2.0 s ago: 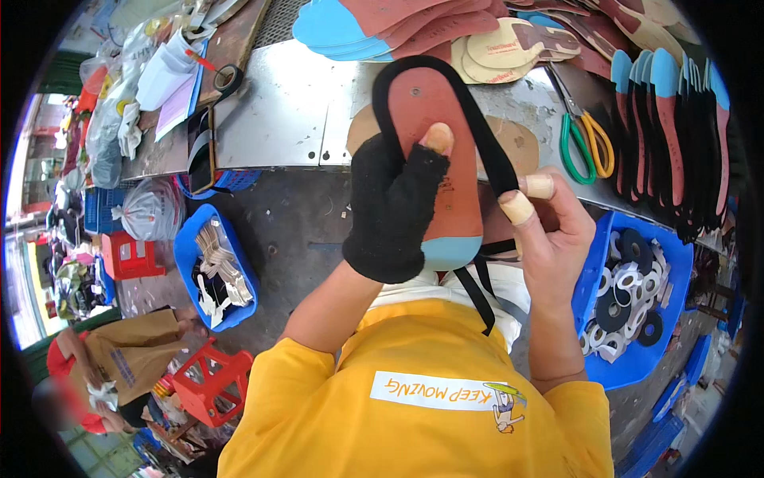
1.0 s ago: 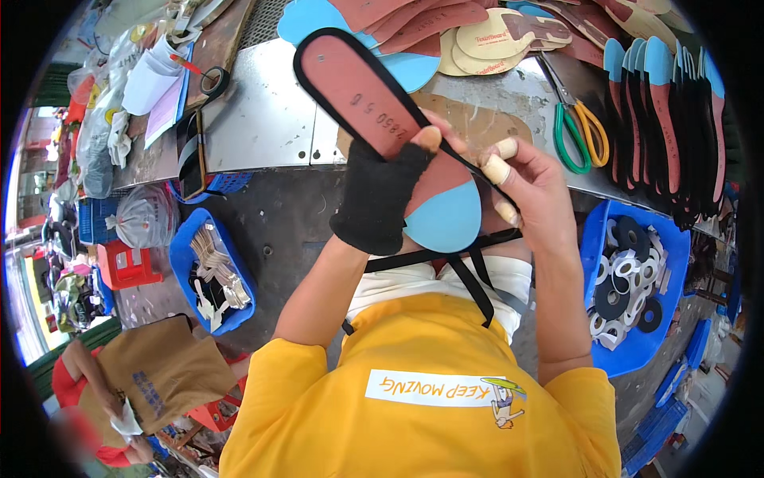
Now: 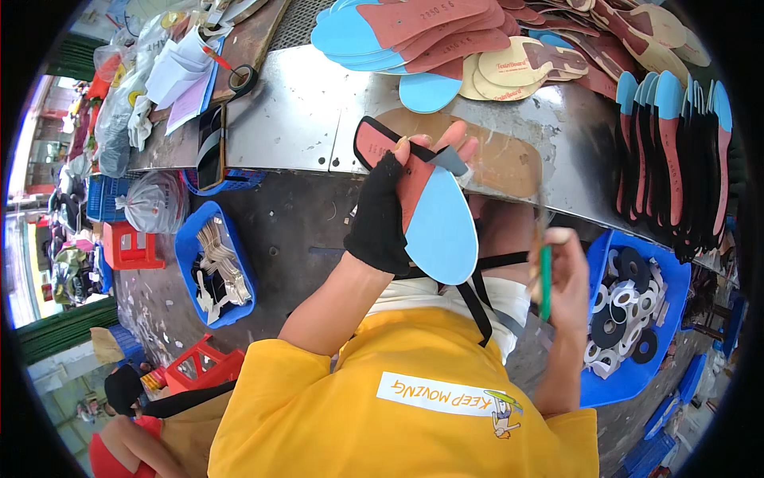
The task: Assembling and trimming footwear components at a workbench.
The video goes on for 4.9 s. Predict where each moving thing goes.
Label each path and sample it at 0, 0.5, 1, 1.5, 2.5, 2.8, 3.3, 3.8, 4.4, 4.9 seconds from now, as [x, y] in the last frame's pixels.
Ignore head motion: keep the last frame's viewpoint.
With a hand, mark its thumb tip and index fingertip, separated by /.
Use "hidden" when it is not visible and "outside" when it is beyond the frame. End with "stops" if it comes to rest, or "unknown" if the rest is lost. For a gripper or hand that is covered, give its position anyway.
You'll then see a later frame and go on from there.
red insole with blue toe: [418, 191] [435, 192] [483, 178] [512, 169] [522, 227] [547, 231] [498, 187] [527, 188] [533, 187] [501, 157]
scissors with green and yellow handles: [543, 245] [502, 242] [552, 159] stops
black binding tape strip: [448, 159] [465, 169] hidden hidden hidden [514, 283] hidden hidden hidden hidden
left hand: [397, 143]/[419, 145] [416, 149]/[440, 149] [474, 156]/[479, 162] [487, 171]/[487, 155] [494, 237]/[499, 226] [470, 204]/[528, 223] [463, 158]/[465, 129] [477, 214]/[487, 189] [474, 225]/[480, 197] [463, 173]/[468, 161]
right hand: [520, 276]/[541, 238] [487, 292]/[511, 247] [519, 182]/[523, 177] [509, 179]/[511, 178] [529, 110]/[491, 117] [573, 125]/[525, 129] [486, 192]/[488, 189] [537, 125]/[544, 99] [504, 123]/[548, 69] [519, 165]/[510, 171]

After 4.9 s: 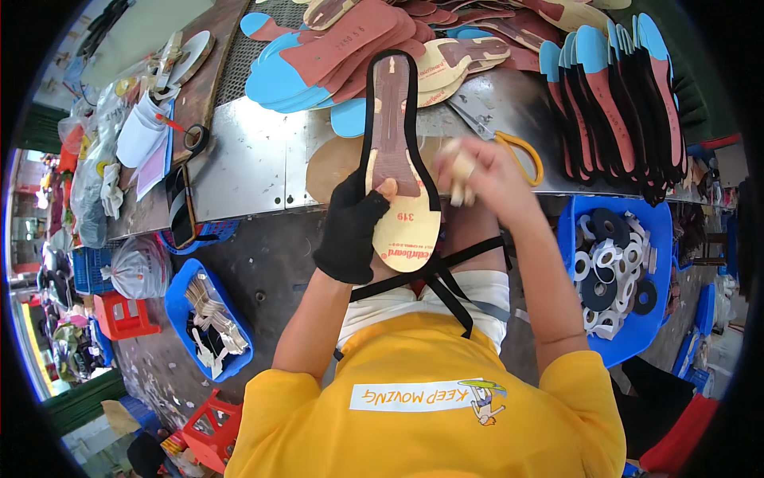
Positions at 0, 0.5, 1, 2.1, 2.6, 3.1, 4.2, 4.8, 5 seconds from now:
red insole with blue toe: [395, 165] [507, 86] [670, 74] stops
black binding tape strip: hidden [462, 229] [371, 175] [328, 124] [326, 171] [303, 155] [295, 130] [269, 130] [266, 125]
stack of red and blue insoles: [334, 57] [334, 57] [334, 57] [312, 52] [300, 23] [329, 39] [334, 28] [314, 22] [312, 23]
left hand: [393, 185]/[397, 173] [393, 195]/[442, 181] [373, 174]/[390, 173] [327, 124]/[327, 112] [289, 79]/[276, 76] [252, 80]/[252, 78] [263, 38]/[260, 6] [248, 44]/[228, 20] [237, 46]/[220, 22]
right hand: [443, 163]/[438, 171] [540, 164]/[550, 115] [672, 86]/[686, 80] [356, 50]/[329, 21] [326, 38]/[327, 4] [374, 42]/outside outside outside outside

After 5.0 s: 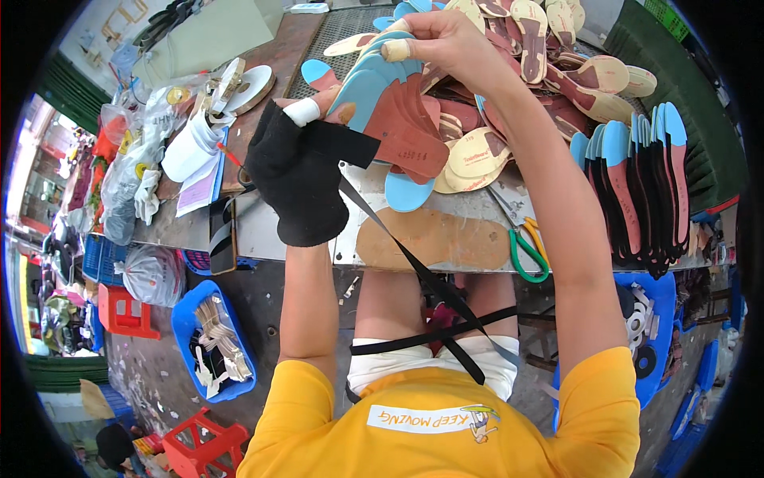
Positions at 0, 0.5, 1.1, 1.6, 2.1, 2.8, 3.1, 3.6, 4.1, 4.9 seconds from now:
black binding tape strip: [358, 201] [364, 207] [391, 201] [363, 289] [371, 297] [477, 304] [484, 230] [475, 247] [490, 252] [437, 210]
stack of red and blue insoles: [396, 108] [507, 101] [508, 116] stops
small bunch of red and blue insoles: hidden [420, 178] [423, 177] [463, 92] [465, 119] stops
red insole with blue toe: hidden [404, 197] [432, 199] [395, 232] [425, 231] [430, 231] [431, 231] [419, 236] stops
left hand: [339, 119]/[330, 93] [358, 155]/[351, 141] [384, 167]/[383, 145] [308, 223]/[304, 216] [346, 250]/[360, 254] [397, 272]/[398, 269] [397, 207]/[367, 178] [393, 208]/[377, 169] [401, 230]/[395, 211] [401, 223]/[395, 211]
right hand: [385, 52]/[377, 45] [496, 32]/[505, 27] [413, 135]/[400, 123] [464, 38]/[476, 23] [469, 228]/[469, 211] [546, 284]/[531, 286] [486, 237]/[483, 236] [470, 251]/[474, 241] [487, 253]/[489, 246] [419, 215]/[418, 204]

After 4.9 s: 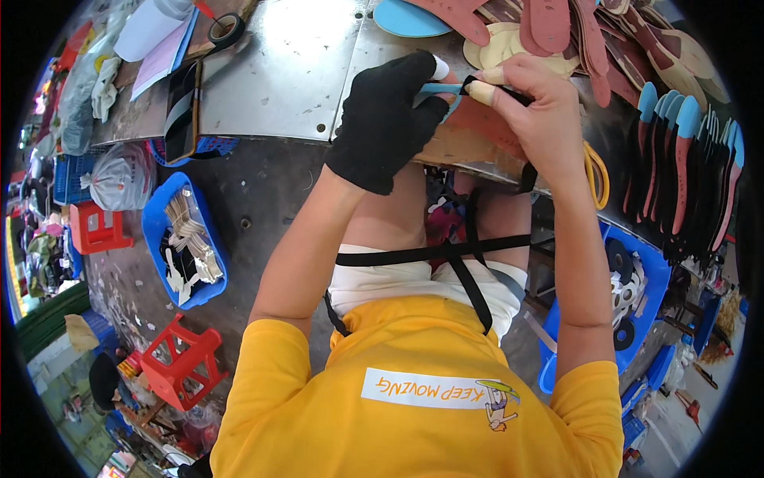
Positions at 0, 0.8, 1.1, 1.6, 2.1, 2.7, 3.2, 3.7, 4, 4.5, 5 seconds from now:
black binding tape strip: [507, 93] [549, 168] [530, 121] [527, 134] [532, 134] [543, 149] [579, 178] [586, 198] [570, 178] [559, 212] [544, 192]
red insole with blue toe: [472, 119] [481, 126] [481, 129] [492, 133] [510, 147] [513, 150] [518, 155] [464, 193] [483, 200] [495, 184] [473, 172]
left hand: [449, 97]/[443, 78] [453, 103]/[468, 93] [440, 108]/[481, 98] [486, 113]/[511, 102] [499, 124]/[502, 118] [517, 137]/[533, 123] [534, 159]/[539, 142] [489, 224]/[482, 189] [523, 170]/[521, 163] [523, 115]/[520, 98] [518, 163]/[525, 147]
right hand: [481, 91]/[480, 77] [503, 102]/[505, 99] [518, 118]/[519, 104] [509, 126]/[516, 122] [544, 128]/[544, 116] [562, 161]/[561, 148] [565, 175]/[566, 163] [619, 206]/[613, 214] [593, 221]/[581, 210] [543, 195]/[559, 187] [540, 194]/[539, 179]

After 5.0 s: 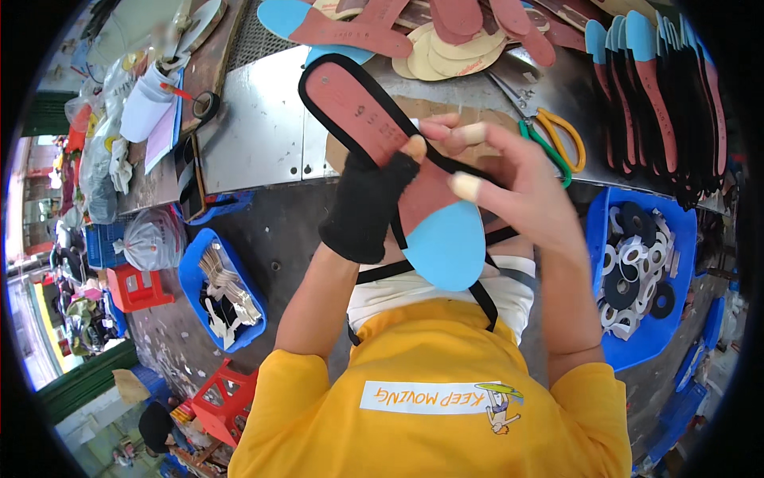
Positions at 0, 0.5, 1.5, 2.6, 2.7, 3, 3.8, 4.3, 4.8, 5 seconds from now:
scissors with green and yellow handles: [531, 117] [531, 117] [477, 233] [543, 119] stops
black binding tape strip: [472, 171] [467, 200] [413, 133] hidden hidden hidden [500, 227] [505, 228] [497, 214] [500, 216]
red insole with blue toe: [403, 173] [395, 183] [376, 184] [429, 162] [425, 155] [442, 147] [457, 191] [470, 141] [462, 159] [465, 148]
left hand: [426, 153]/[440, 135] [417, 154]/[418, 141] [347, 136]/[381, 119] [436, 132]/[455, 134] [440, 127]/[457, 127] [451, 111]/[449, 109] [475, 176]/[466, 167] [463, 165]/[465, 125] [442, 167]/[436, 119] [457, 197]/[456, 167]
right hand: [467, 174]/[464, 161] [481, 212]/[473, 202] [465, 291]/[479, 245] [490, 144]/[494, 169] [464, 174]/[478, 176] [473, 159]/[482, 159] [451, 101]/[453, 63] [504, 49]/[501, 54] [509, 66]/[505, 78] [485, 85]/[508, 54]

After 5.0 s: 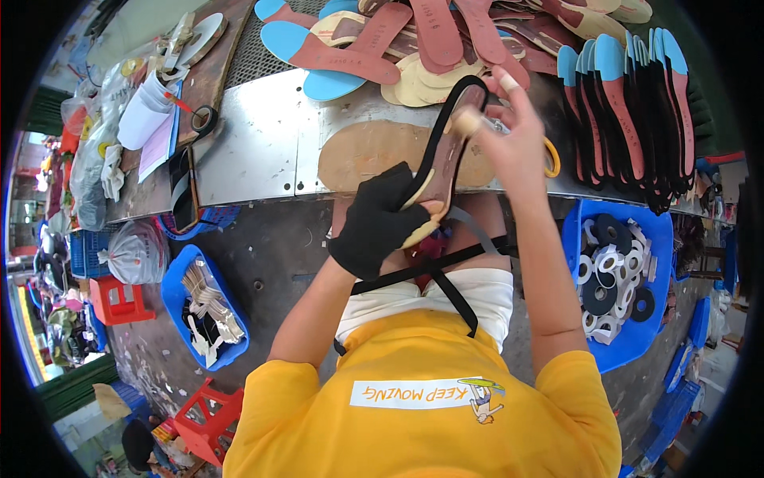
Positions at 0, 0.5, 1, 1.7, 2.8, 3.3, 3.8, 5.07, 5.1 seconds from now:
black binding tape strip: [473, 227] [474, 230] [462, 220] [390, 192] [345, 157] [406, 173] [459, 157] [380, 132] [381, 132]
red insole with blue toe: [439, 167] [439, 170] [400, 161] [715, 125] [677, 85] stops
red insole with blue toe: [327, 57] [327, 57] [327, 57] [327, 57] [321, 50] [365, 150] [376, 148] [353, 161] [354, 161]
left hand: [433, 211]/[432, 184] [430, 218]/[425, 188] [391, 183]/[394, 157] [291, 154]/[302, 146] [330, 117]/[327, 117] [399, 189]/[406, 181] [329, 143]/[314, 108] [347, 152]/[337, 138] [346, 153]/[335, 139]
right hand: [457, 112]/[479, 83] [432, 125]/[466, 60] [445, 181]/[447, 159] [706, 140]/[716, 144] [365, 70]/[363, 40] [411, 186]/[401, 166] [451, 156]/[449, 151] [367, 137]/[366, 123] [366, 139]/[366, 125]

